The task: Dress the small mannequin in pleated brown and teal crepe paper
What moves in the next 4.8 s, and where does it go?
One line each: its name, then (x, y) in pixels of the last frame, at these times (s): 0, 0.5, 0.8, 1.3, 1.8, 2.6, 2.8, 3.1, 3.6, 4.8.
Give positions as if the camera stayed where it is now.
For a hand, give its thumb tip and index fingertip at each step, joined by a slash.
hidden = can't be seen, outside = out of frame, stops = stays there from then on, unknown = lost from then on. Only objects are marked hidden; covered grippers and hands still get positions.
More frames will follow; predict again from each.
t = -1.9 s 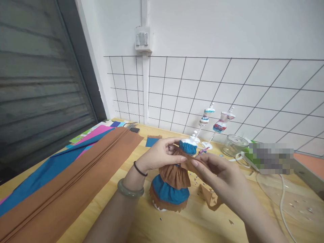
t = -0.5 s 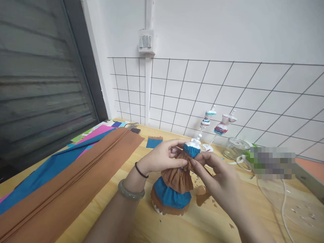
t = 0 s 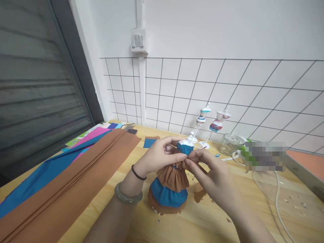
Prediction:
small mannequin in brown and teal dress: (173, 178) (171, 181) (169, 180) (167, 181) (168, 181) (169, 180) (171, 180) (173, 178) stops
brown zigzag-edged crepe paper strip: (188, 162) (188, 157) (186, 156) (183, 155) (184, 155) (189, 161) (191, 167) (188, 167) (187, 163) (185, 164)
left hand: (188, 157)/(187, 143) (185, 150)/(182, 140) (187, 151)/(183, 140) (183, 148)/(179, 138) (181, 146)/(178, 139) (183, 150)/(182, 139) (185, 156)/(186, 142) (185, 157)/(187, 145) (183, 158)/(187, 138) (183, 159)/(187, 140)
right hand: (188, 161)/(188, 163) (192, 164)/(187, 158) (187, 167)/(179, 162) (186, 166)/(181, 162) (190, 164)/(184, 167) (199, 157)/(196, 157) (192, 157)/(192, 169) (187, 162)/(192, 171) (186, 160)/(188, 167) (188, 158)/(190, 164)

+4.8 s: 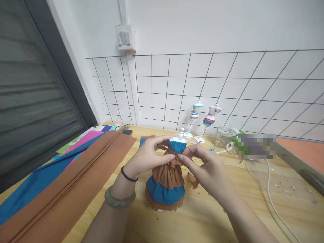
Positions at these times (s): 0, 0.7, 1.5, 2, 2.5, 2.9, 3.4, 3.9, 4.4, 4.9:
brown zigzag-edged crepe paper strip: (178, 161) (180, 160) (180, 151) (178, 151) (182, 161) (180, 163) (181, 159) (177, 158) stops
left hand: (176, 156)/(179, 137) (181, 157)/(181, 142) (178, 145)/(176, 140) (175, 143)/(167, 128) (175, 152)/(176, 135) (174, 154)/(176, 135) (175, 153)/(177, 132) (175, 154)/(176, 131) (173, 151)/(174, 131) (175, 153)/(176, 135)
right hand: (181, 155)/(184, 160) (181, 154)/(185, 159) (183, 161)/(176, 161) (179, 164)/(173, 166) (184, 150)/(182, 157) (181, 156)/(186, 163) (178, 155)/(185, 165) (179, 154)/(179, 162) (179, 156)/(175, 157) (179, 155)/(180, 159)

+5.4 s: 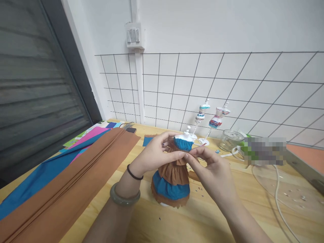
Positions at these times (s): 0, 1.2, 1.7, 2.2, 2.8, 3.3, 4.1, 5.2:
small mannequin in brown and teal dress: (174, 171) (175, 177) (174, 179) (172, 177) (174, 175) (178, 177) stops
brown zigzag-edged crepe paper strip: (183, 159) (185, 152) (185, 152) (183, 153) (188, 165) (191, 163) (194, 166) (194, 165)
left hand: (186, 154)/(185, 136) (181, 144)/(173, 129) (182, 145)/(173, 128) (179, 143)/(171, 128) (185, 153)/(179, 130) (188, 157)/(181, 130) stops
right hand: (186, 153)/(189, 159) (194, 165)/(185, 161) (192, 164)/(182, 160) (184, 168)/(176, 166) (187, 155)/(193, 135) (186, 155)/(193, 134) (195, 153)/(197, 135) (195, 158)/(186, 161)

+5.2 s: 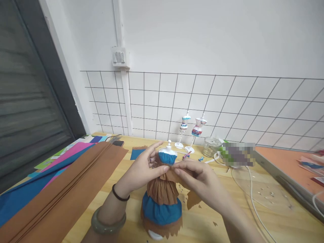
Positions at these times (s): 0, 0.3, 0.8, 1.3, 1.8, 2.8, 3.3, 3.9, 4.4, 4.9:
brown zigzag-edged crepe paper strip: (176, 176) (176, 176) (172, 174) (171, 173) (171, 172) (171, 172) (166, 166) (166, 165) (170, 173) (172, 176)
left hand: (169, 167)/(164, 142) (168, 166)/(165, 142) (168, 168)/(165, 143) (168, 165)/(166, 143) (167, 163)/(167, 143) (168, 163)/(161, 141) (166, 157)/(160, 142) (164, 157)/(159, 143) (165, 163)/(161, 141) (166, 165)/(165, 144)
right hand: (176, 169)/(169, 173) (175, 171)/(175, 176) (172, 169)/(173, 174) (172, 166)/(174, 172) (172, 166)/(175, 172) (172, 165)/(173, 168) (174, 171)/(167, 173) (171, 179)/(163, 178) (173, 163)/(174, 160) (170, 169)/(171, 162)

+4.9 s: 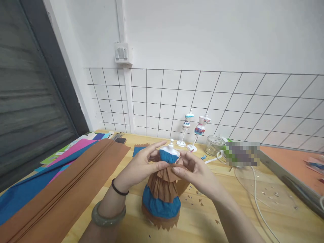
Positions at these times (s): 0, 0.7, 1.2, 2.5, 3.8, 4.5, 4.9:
left hand: (169, 163)/(168, 142) (167, 166)/(168, 144) (167, 164)/(166, 145) (167, 167)/(169, 145) (170, 167)/(170, 146) (173, 164)/(169, 150) (171, 163)/(167, 149)
right hand: (173, 167)/(174, 160) (173, 170)/(178, 169) (174, 174)/(181, 178) (174, 169)/(172, 174) (173, 165)/(176, 174) (173, 164)/(179, 174) (173, 168)/(176, 171)

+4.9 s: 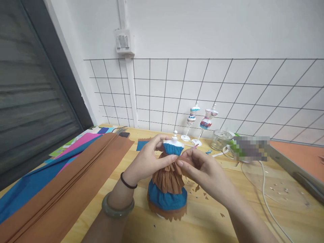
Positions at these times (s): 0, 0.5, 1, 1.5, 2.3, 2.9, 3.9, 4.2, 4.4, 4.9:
brown zigzag-edged crepe paper strip: (178, 166) (182, 162) (183, 170) (180, 170) (181, 172) (179, 169) (177, 165) (176, 161) (178, 159) (191, 178)
left hand: (176, 157)/(172, 143) (173, 154)/(168, 132) (175, 160)/(171, 142) (173, 158)/(173, 142) (174, 164)/(173, 142) (176, 164)/(174, 143) (176, 159)/(172, 132) (174, 157)/(169, 130) stops
right hand: (179, 162)/(181, 165) (180, 164)/(186, 168) (184, 163)/(180, 169) (183, 168)/(176, 170) (183, 166)/(177, 169) (181, 162)/(182, 167) (177, 160)/(179, 164) stops

